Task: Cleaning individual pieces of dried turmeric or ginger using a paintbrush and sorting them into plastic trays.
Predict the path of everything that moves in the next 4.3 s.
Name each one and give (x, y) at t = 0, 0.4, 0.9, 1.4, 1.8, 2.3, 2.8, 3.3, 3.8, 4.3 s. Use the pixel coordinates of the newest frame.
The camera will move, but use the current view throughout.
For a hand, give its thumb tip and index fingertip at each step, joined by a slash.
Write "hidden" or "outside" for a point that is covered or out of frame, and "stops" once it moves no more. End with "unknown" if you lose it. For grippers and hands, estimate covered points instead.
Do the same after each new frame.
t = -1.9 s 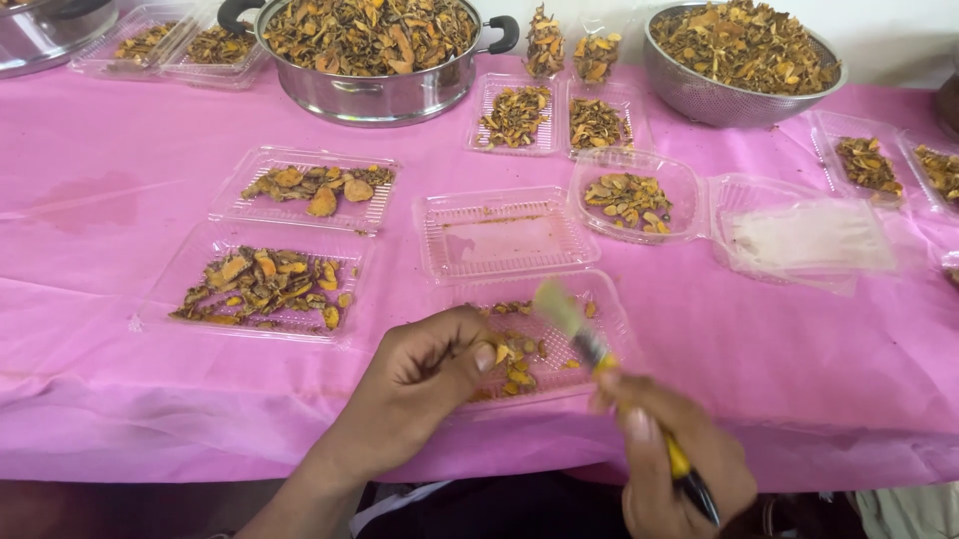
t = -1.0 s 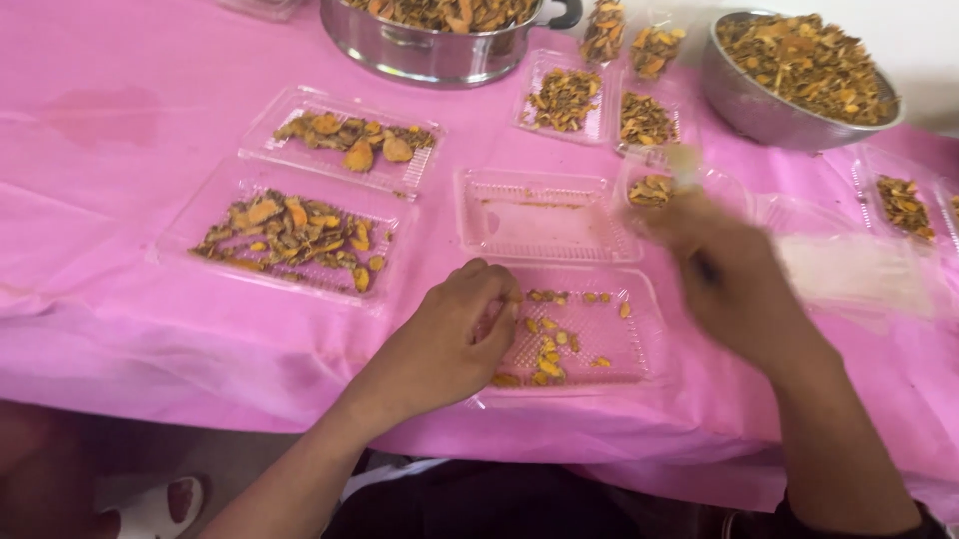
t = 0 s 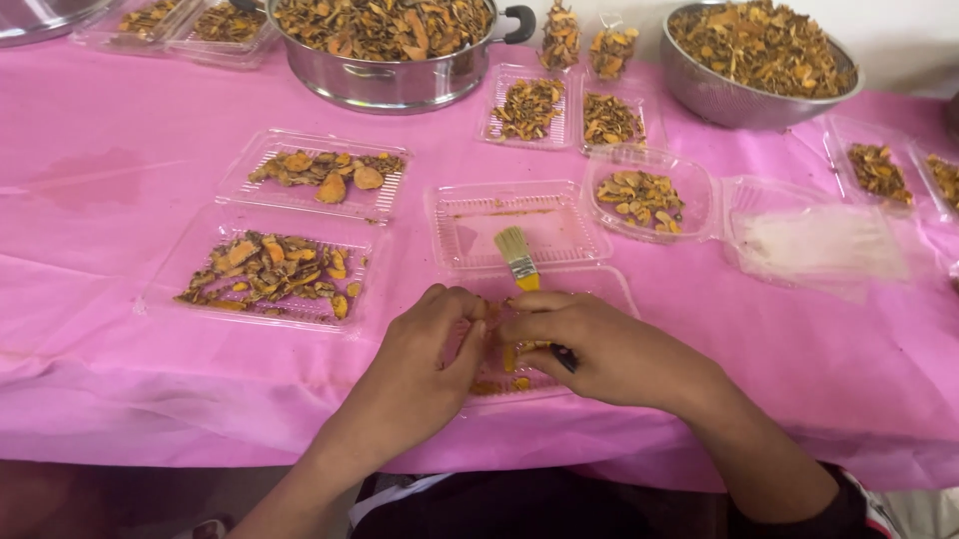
yellow-handled paintbrush: (533, 295) (568, 284) (573, 289) (585, 380) (590, 396) (582, 299) (592, 289) (571, 306) (642, 400) (567, 293)
long dried turmeric slice: (508, 356) (519, 335) (524, 309) (485, 289) (499, 292) (508, 302) (549, 318) (539, 330) (511, 307) (537, 312)
left hand: (478, 326)/(489, 334) (496, 335)/(502, 341) (512, 319)/(499, 335) (496, 313)/(480, 328) (495, 305)/(473, 322) (493, 297)/(498, 323) (521, 330)/(515, 341) (521, 363)/(503, 368) (500, 341)/(479, 348) (524, 341)/(511, 347)
right hand: (514, 358)/(503, 367) (531, 334)/(530, 336) (546, 312)/(532, 313) (639, 451)/(589, 371) (621, 462)/(584, 395) (566, 339)/(551, 311) (570, 320)/(564, 314) (560, 331)/(557, 305) (668, 437)/(622, 385) (544, 328)/(537, 307)

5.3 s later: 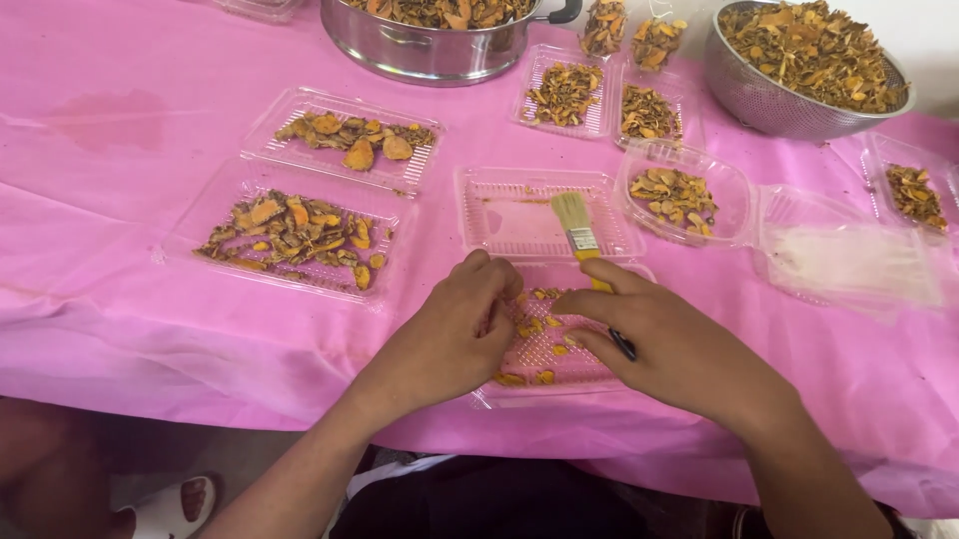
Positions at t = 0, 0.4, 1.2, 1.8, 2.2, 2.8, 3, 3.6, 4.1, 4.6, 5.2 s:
yellow-handled paintbrush: (595, 273) (556, 278) (538, 248) (640, 319) (647, 332) (697, 410) (706, 424) (701, 420) (683, 358) (666, 348) (751, 401)
brown dried turmeric piece: hidden hidden hidden (564, 306) (556, 304) (560, 297) (565, 299) (566, 304) (580, 307) (611, 351) (574, 337)
left hand: (494, 316)/(513, 317) (500, 315)/(512, 322) (477, 303)/(502, 292) (552, 318)/(552, 334) (540, 312)/(531, 331) (548, 298)/(533, 321) (554, 299)/(546, 323) (559, 310)/(557, 323) (562, 331)/(563, 334) (586, 342)/(595, 342) (568, 345)/(549, 359)
right hand: (575, 337)/(545, 315) (538, 334)/(532, 344) (513, 307)/(512, 311) (574, 336)/(572, 321) (599, 353)/(585, 330) (745, 464)/(666, 413) (753, 451)/(668, 416) (735, 442)/(660, 415) (665, 365)/(641, 326) (630, 361)/(623, 346) (776, 429)/(733, 372)

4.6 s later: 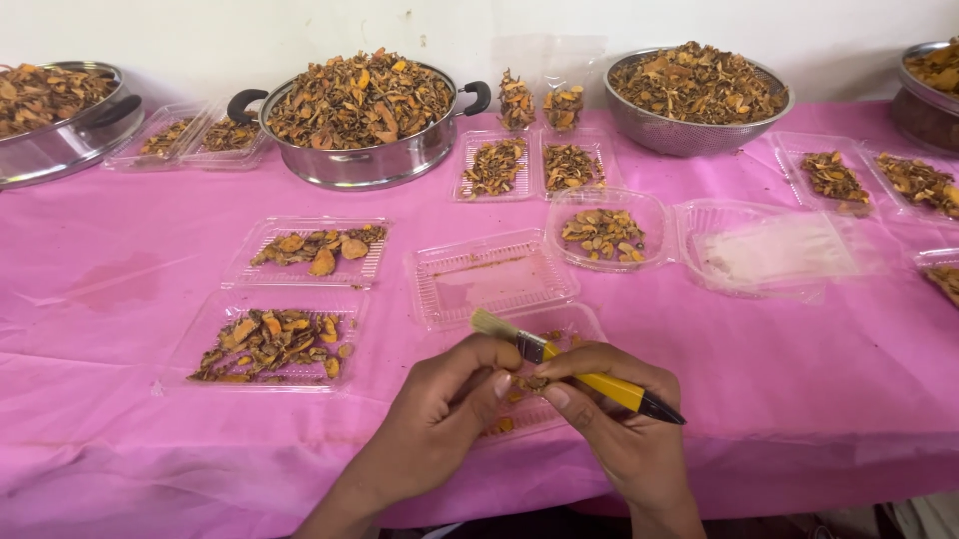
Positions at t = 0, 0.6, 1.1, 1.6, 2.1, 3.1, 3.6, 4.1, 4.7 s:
yellow-handled paintbrush: (575, 368) (648, 398) (607, 430) (569, 360) (599, 231) (556, 331) (627, 168) (593, 279) (585, 315)
brown dried turmeric piece: (532, 382) (509, 376) (503, 366) (498, 357) (544, 245) hidden hidden hidden hidden
dark dried turmeric bit: hidden hidden hidden hidden hidden (545, 384) (593, 199) hidden hidden
small oval turmeric slice: (575, 339) (575, 339) (575, 339) (575, 339) (575, 339) (575, 339) (575, 339) (575, 339) (538, 336)
left hand: (508, 378)/(521, 376) (504, 384)/(492, 401) (486, 375)/(491, 380) (483, 378)/(487, 382) (458, 358)/(465, 340) (444, 365)/(466, 363) (442, 369)/(465, 364) (447, 364)/(462, 367) (462, 372)/(474, 362)
right hand: (547, 386)/(542, 375) (668, 418)/(633, 377) (648, 444)/(603, 414) (552, 372)/(525, 351) (557, 251)/(567, 256) (546, 378)/(541, 381) (601, 211)/(601, 206) (597, 333)/(579, 337) (547, 344)/(536, 345)

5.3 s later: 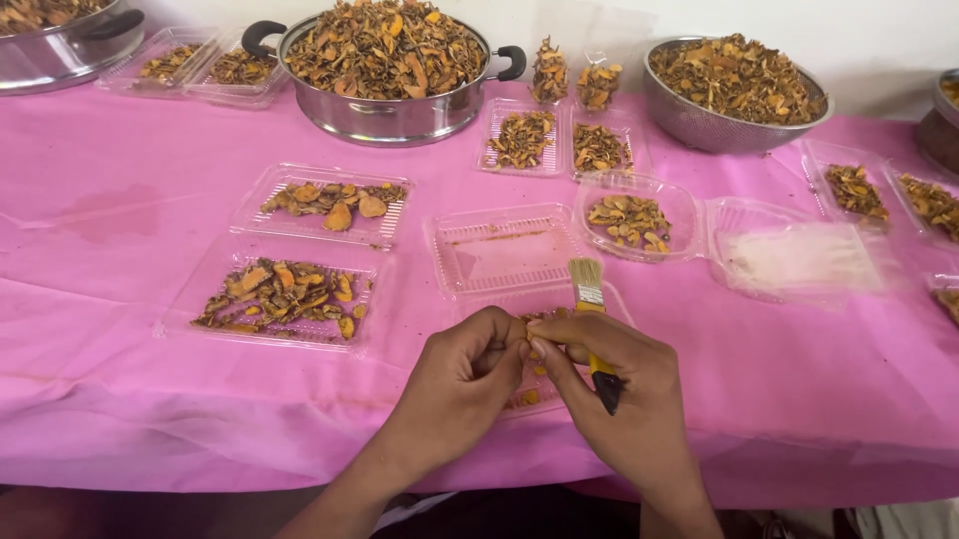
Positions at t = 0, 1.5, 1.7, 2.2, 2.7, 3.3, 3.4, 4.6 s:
yellow-handled paintbrush: (596, 338) (637, 345) (637, 347) (694, 376) (633, 400) (621, 346) (597, 345) (649, 379)
small dried turmeric chip: hidden hidden hidden (537, 312) (527, 315) (546, 326) (554, 337) (529, 337)
left hand: (524, 348)/(517, 369) (460, 345)/(486, 341) (474, 336)/(482, 340) (529, 312)/(519, 339) (533, 312)/(535, 333) (535, 339)/(549, 332) (544, 354)/(562, 335) (520, 342)/(509, 359)
right hand: (541, 342)/(530, 326) (641, 344)/(616, 336) (640, 345)/(613, 338) (729, 380)/(687, 351) (681, 435)/(638, 381) (589, 359)/(594, 333) (565, 358)/(571, 335) (682, 398)/(647, 364)

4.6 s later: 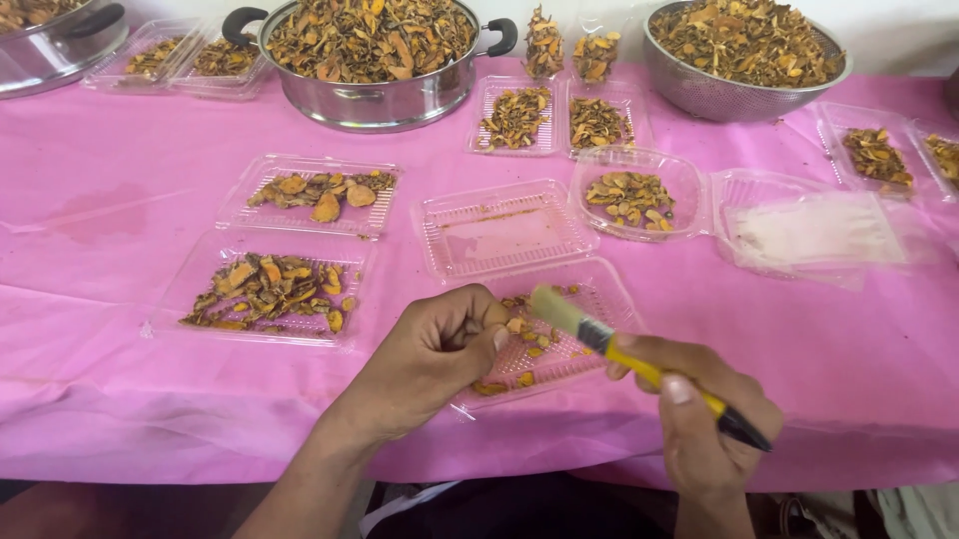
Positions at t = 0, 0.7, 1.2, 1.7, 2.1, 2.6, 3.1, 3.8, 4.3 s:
yellow-handled paintbrush: (641, 365) (545, 291) (681, 157) (571, 258) (571, 262) (581, 339) (622, 333) (594, 401) (617, 366)
small dried turmeric chip: (514, 325) (504, 306) (649, 158) hidden hidden hidden hidden hidden hidden
small dried turmeric slice: hidden hidden hidden hidden hidden (513, 362) (514, 322) (498, 301) (509, 315)
left hand: (505, 330)/(493, 349) (496, 310)/(490, 331) (461, 316)/(470, 312) (437, 332)/(463, 317) (440, 325)/(462, 316) (511, 348)/(510, 372) (503, 348)/(491, 355) (504, 313)/(498, 332) (506, 325)/(496, 347)
right hand: (675, 385)/(639, 348) (515, 318)/(510, 306) (651, 153)/(657, 163) (564, 307)/(532, 315) (553, 314)/(536, 312) (523, 378)/(520, 371) (609, 365)/(578, 318) (661, 462)/(596, 389) (622, 394)/(598, 360)

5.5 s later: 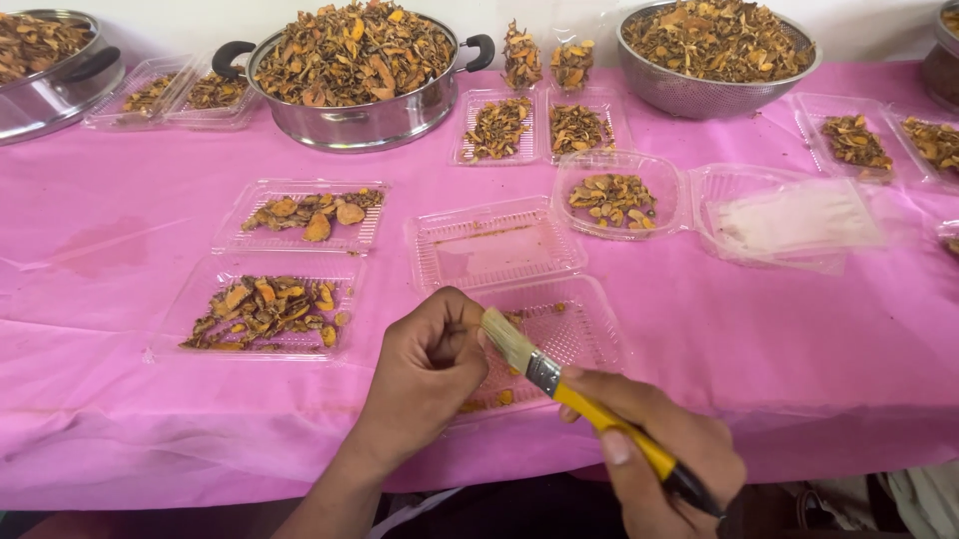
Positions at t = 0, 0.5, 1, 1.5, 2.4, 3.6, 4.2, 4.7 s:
yellow-handled paintbrush: (595, 412) (581, 353) (663, 163) (590, 216) (515, 313) (581, 394) (528, 328) (535, 327)
small dried turmeric slice: (482, 332) (486, 333) (625, 172) hidden hidden hidden hidden hidden
small yellow turmeric piece: hidden hidden hidden hidden (500, 356) (470, 322) (488, 345) (497, 341)
left hand: (485, 346)/(479, 349) (484, 352)/(475, 357) (443, 317)/(446, 299) (446, 330)/(456, 323) (446, 331)/(455, 324) (468, 328)/(472, 351) (482, 339)/(470, 367) (498, 347)/(497, 359)
right hand: (618, 429)/(589, 380) (562, 382)/(547, 346) (629, 187)/(631, 174) (593, 249)/(558, 251) (509, 359)/(504, 362) (622, 405)/(569, 369) (506, 359)/(496, 331) (510, 348)/(501, 332)

